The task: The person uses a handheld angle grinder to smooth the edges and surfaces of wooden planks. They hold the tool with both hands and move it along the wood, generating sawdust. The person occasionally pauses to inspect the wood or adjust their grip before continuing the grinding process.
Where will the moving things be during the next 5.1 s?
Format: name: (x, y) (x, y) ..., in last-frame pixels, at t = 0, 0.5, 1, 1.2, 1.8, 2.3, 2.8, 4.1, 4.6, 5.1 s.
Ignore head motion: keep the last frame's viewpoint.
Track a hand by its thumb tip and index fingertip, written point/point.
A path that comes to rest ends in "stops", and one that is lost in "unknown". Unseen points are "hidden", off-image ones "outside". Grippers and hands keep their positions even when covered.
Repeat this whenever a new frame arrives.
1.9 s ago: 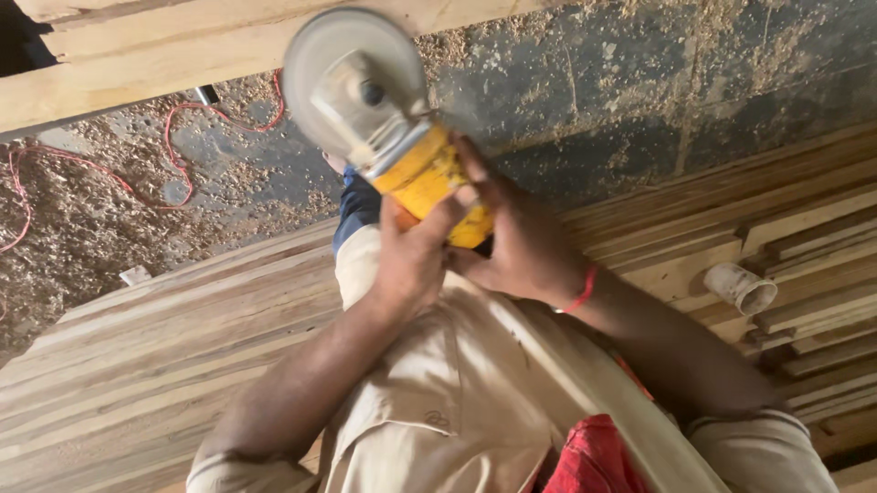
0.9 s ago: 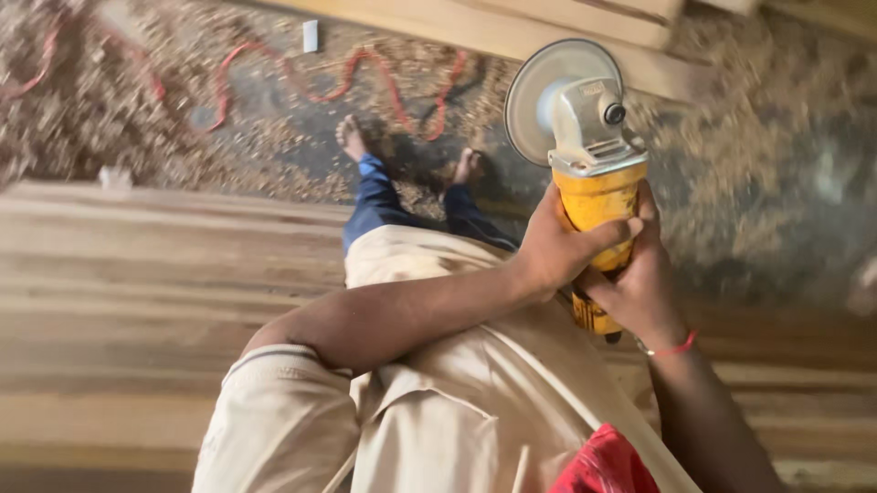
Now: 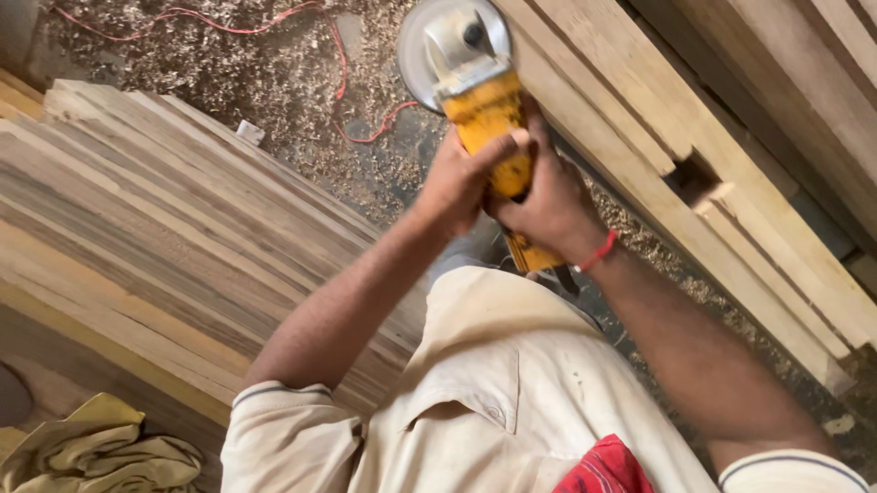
yellow angle grinder: (486, 116) (375, 81) (513, 134) (515, 143) (631, 220) (612, 210) (680, 271) (691, 281) (788, 367) (736, 334)
grooved wooden beam with square mortise: (681, 185) (727, 191) (732, 146) (772, 170) (802, 270) stops
left hand: (516, 138)/(516, 112) (403, 94)/(406, 72) (531, 153)/(528, 125) (536, 166)/(530, 135) (663, 250)/(650, 214) (643, 241)/(635, 207) (705, 308)/(690, 262) (720, 319)/(708, 284) (810, 404)/(781, 360) (758, 373)/(742, 332)
right hand: (492, 202)/(530, 92) (584, 198)/(629, 147) (681, 182)/(727, 157) (720, 198)/(765, 178) (617, 293)/(660, 201) (598, 284)/(659, 199) (648, 327)/(712, 269) (667, 342)/(730, 284) (746, 402)/(810, 374) (704, 382)/(762, 342)

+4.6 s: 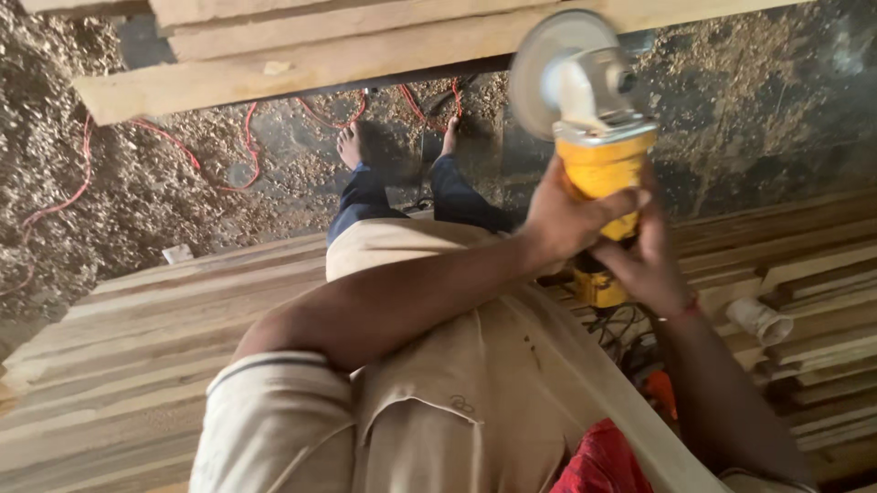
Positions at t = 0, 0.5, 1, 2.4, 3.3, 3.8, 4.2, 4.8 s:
yellow angle grinder: (603, 164) (482, 195) (106, 261) (416, 201) (91, 250) (347, 209) (547, 176) (765, 147)
left hand: (640, 195)/(605, 154) (520, 227)/(500, 181) (157, 275)/(160, 236) (451, 230)/(427, 179) (129, 265)/(125, 224) (381, 233)/(367, 192) (585, 210)/(566, 168) (791, 182)/(749, 148)
right hand: (584, 235)/(624, 158) (490, 268)/(500, 190) (202, 325)/(147, 210) (406, 287)/(417, 186) (172, 321)/(95, 212) (360, 288)/(361, 181) (535, 256)/(585, 163) (728, 212)/(785, 139)

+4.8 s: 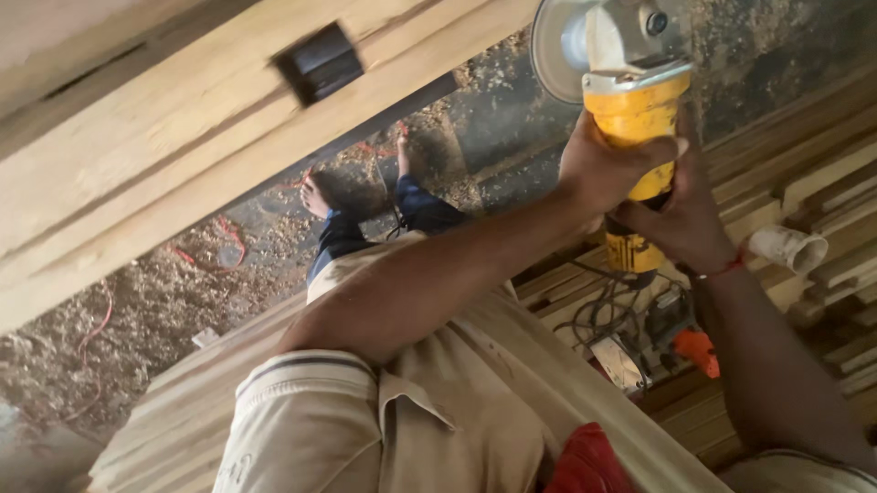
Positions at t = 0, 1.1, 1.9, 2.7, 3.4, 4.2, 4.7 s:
yellow angle grinder: (636, 116) (559, 139) (95, 385) (105, 379) (98, 371) (328, 268) (505, 161)
left hand: (676, 148)/(635, 114) (608, 155)/(578, 114) (114, 395)/(112, 359) (128, 391)/(119, 349) (118, 384)/(117, 347) (361, 289)/(346, 248) (549, 184)/(523, 146)
right hand: (611, 202)/(651, 104) (561, 223)/(593, 112) (181, 422)/(81, 355) (180, 422)/(77, 357) (185, 407)/(86, 336) (374, 338)/(335, 242) (532, 250)/(522, 126)

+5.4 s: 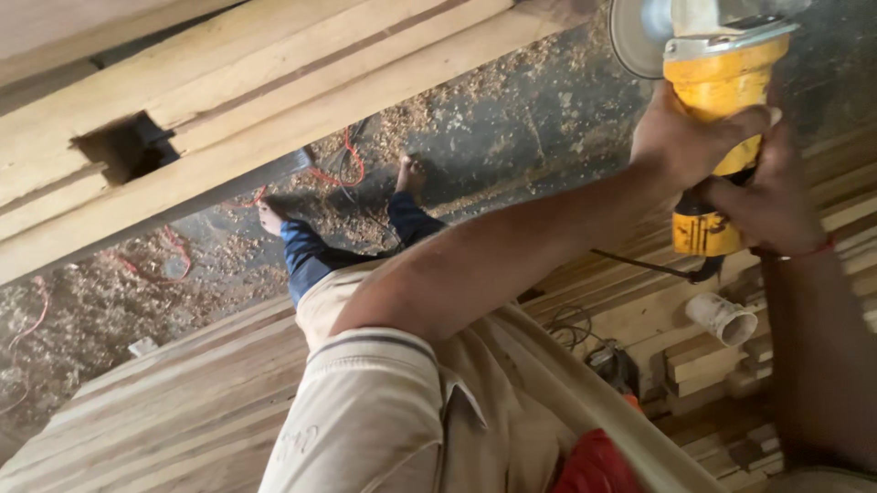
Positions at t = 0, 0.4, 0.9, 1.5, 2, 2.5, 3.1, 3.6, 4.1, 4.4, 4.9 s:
yellow angle grinder: (721, 89) (609, 145) (184, 320) outside outside outside outside outside outside outside outside
grooved wooden beam with square mortise: (130, 157) (130, 157) (130, 157) (130, 157) (130, 157) (130, 157) outside outside (55, 157) (0, 177) outside
left hand: (762, 122)/(706, 92) (651, 174)/(617, 129) (207, 343)/(200, 304) outside outside outside outside outside outside outside outside
right hand: (689, 182)/(711, 108) (597, 239)/(621, 135) (259, 375)/(189, 281) outside outside outside (338, 136)/(338, 63) (399, 176)/(375, 119) (425, 135)/(421, 46) (407, 183)/(394, 112) outside

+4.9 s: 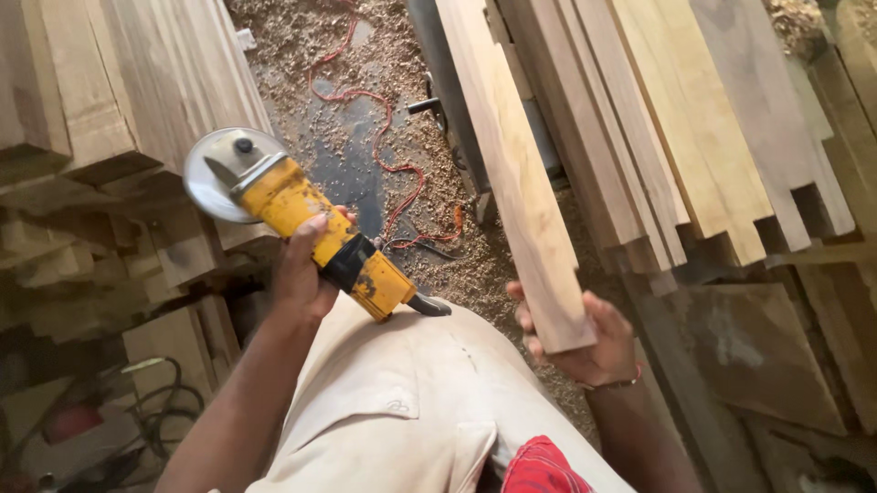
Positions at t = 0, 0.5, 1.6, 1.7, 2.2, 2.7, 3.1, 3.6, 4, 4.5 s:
yellow angle grinder: (299, 216) (295, 204) (297, 198) (299, 199) (297, 199) (293, 194) (295, 197) (291, 192) (282, 189) (293, 189)
grooved wooden beam with square mortise: (496, 116) (516, 100) (525, 109) (525, 111) (521, 112) (521, 112) (520, 115) (517, 110) (509, 101) (493, 132)
left hand: (320, 222)/(334, 209) (320, 216)/(327, 197) (323, 209)/(327, 189) (323, 210)/(327, 190) (321, 211)/(326, 193) (319, 208)/(320, 188) (319, 210)/(322, 192) (317, 207)/(322, 190) (309, 204)/(314, 186) (313, 198)/(315, 174)
right hand: (595, 292)/(520, 280) (657, 166)/(519, 191) (673, 157)/(523, 177) (671, 158)/(523, 178) (661, 161)/(519, 176) (653, 159)/(519, 174) (650, 160)/(519, 177) (649, 155)/(516, 173) (639, 145)/(506, 163) (587, 252)/(518, 246)

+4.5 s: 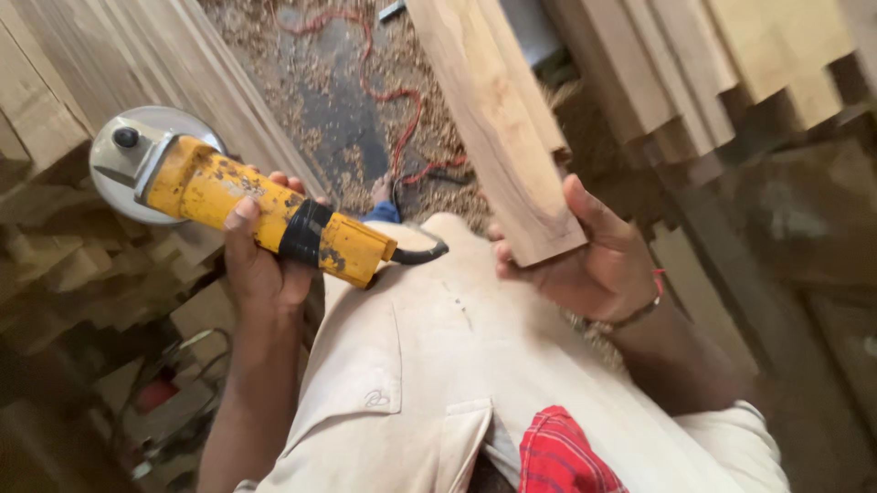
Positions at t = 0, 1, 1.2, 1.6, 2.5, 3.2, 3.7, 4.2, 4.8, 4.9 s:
yellow angle grinder: (227, 197) (321, 178) (343, 172) (489, 184) (614, 332) (644, 373) (604, 302) (637, 357) (629, 339) (604, 302)
grooved wooden beam with square mortise: (459, 48) (546, 178) (552, 184) (452, 6) stops
left hand: (249, 202)/(251, 171) (325, 185)/(337, 171) (348, 182)/(359, 170) (500, 228)/(503, 193) (621, 365)/(615, 334) (647, 404)/(639, 367) (616, 339)/(616, 315) (644, 390)/(638, 358) (637, 370)/(632, 338) (621, 338)/(620, 313)
right hand: (585, 175)/(499, 188) (608, 245)/(600, 223) (627, 262)/(618, 236) (549, 322)/(581, 288) (582, 377)/(648, 342) (607, 407)/(669, 387) (567, 349)/(629, 321) (593, 391)/(664, 370) (590, 374)/(656, 348) (571, 353)/(631, 319)

